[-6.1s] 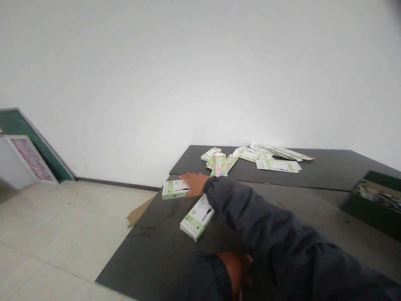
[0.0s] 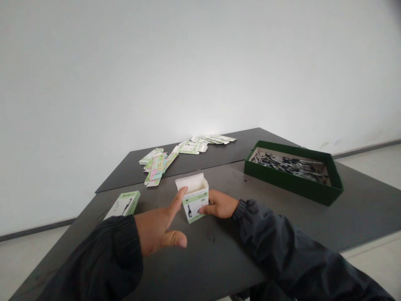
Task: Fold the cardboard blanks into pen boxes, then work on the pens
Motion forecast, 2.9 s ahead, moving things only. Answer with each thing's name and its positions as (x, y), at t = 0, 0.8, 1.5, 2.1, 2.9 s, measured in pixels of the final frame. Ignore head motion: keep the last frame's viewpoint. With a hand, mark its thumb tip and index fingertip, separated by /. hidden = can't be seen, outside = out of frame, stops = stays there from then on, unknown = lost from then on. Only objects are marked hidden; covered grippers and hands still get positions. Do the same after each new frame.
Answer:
left hand: (188, 239)/(182, 187) (187, 235)/(183, 186) (186, 232)/(185, 187) (181, 229)/(186, 188) (181, 225)/(182, 189)
right hand: (202, 214)/(191, 200) (204, 195)/(201, 182) (206, 190)/(203, 177) (204, 179)/(195, 178) (203, 185)/(197, 182)

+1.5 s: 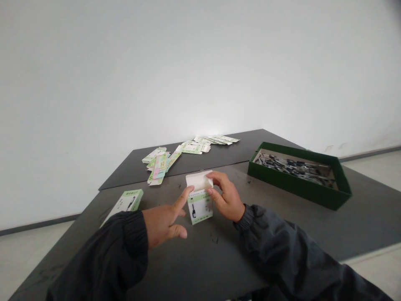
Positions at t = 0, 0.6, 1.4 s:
left hand: (190, 231)/(190, 187) (185, 228)/(190, 188) (185, 225)/(187, 188)
right hand: (211, 190)/(208, 177) (210, 179)/(200, 178) (209, 185)/(202, 182)

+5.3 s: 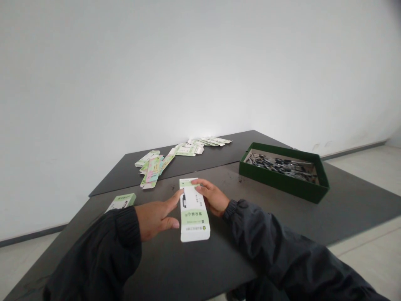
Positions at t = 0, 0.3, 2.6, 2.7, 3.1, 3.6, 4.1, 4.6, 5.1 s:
green and white pen box: (194, 211) (195, 206) (191, 204) (192, 204) (192, 203) (194, 203) (195, 205) (193, 207) (192, 208)
right hand: (198, 189)/(194, 182) (197, 196)/(190, 190) (196, 197)/(198, 175) (197, 196)/(200, 175) (197, 196)/(200, 177) (199, 198)/(201, 185) (199, 201)/(201, 185) (202, 190)/(198, 192) (202, 189)/(201, 181)

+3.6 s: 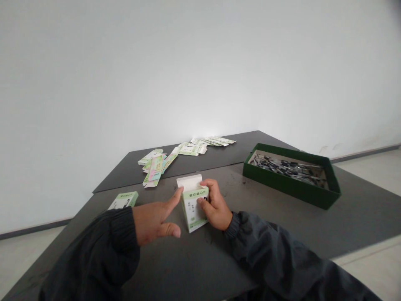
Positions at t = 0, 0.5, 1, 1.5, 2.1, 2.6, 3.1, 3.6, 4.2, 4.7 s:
left hand: (179, 231)/(181, 186) (183, 241)/(182, 191) (176, 245)/(180, 196) (177, 246)/(182, 198) (173, 237)/(181, 196) (170, 233)/(180, 197) (172, 230)/(178, 198) (172, 227)/(178, 195) (181, 234)/(179, 188) (185, 243)/(179, 191)
right hand: (200, 200)/(202, 187) (200, 203)/(202, 187) (203, 192)/(199, 193) (203, 191)/(203, 183) (198, 193)/(192, 190) (199, 192)/(195, 190) (201, 194)/(197, 195) (203, 193)/(199, 193) (201, 194)/(196, 193) (196, 204)/(192, 187)

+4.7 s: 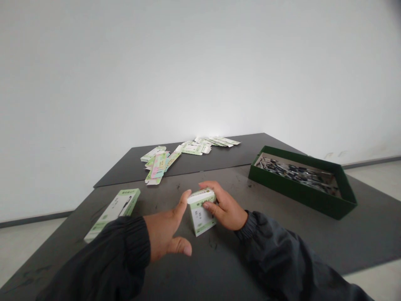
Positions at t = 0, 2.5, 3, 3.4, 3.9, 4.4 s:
green and white pen box: (202, 212) (204, 206) (200, 198) (170, 204) (143, 210) (134, 214)
left hand: (195, 247)/(188, 190) (191, 236)/(188, 188) (179, 241)/(182, 196) (194, 289)/(195, 215) outside/(211, 221) unknown
right hand: (207, 205)/(202, 187) (206, 207)/(207, 184) (206, 201)/(204, 186) (178, 206)/(180, 192) (152, 204)/(155, 200) (144, 215)/(146, 202)

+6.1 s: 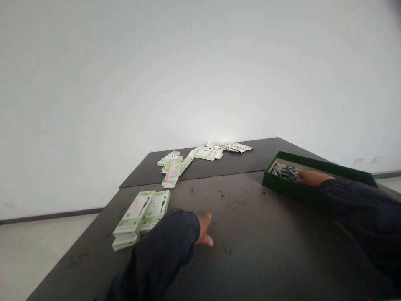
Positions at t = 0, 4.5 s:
right hand: (296, 181)/(298, 182) (263, 173)/(261, 171)

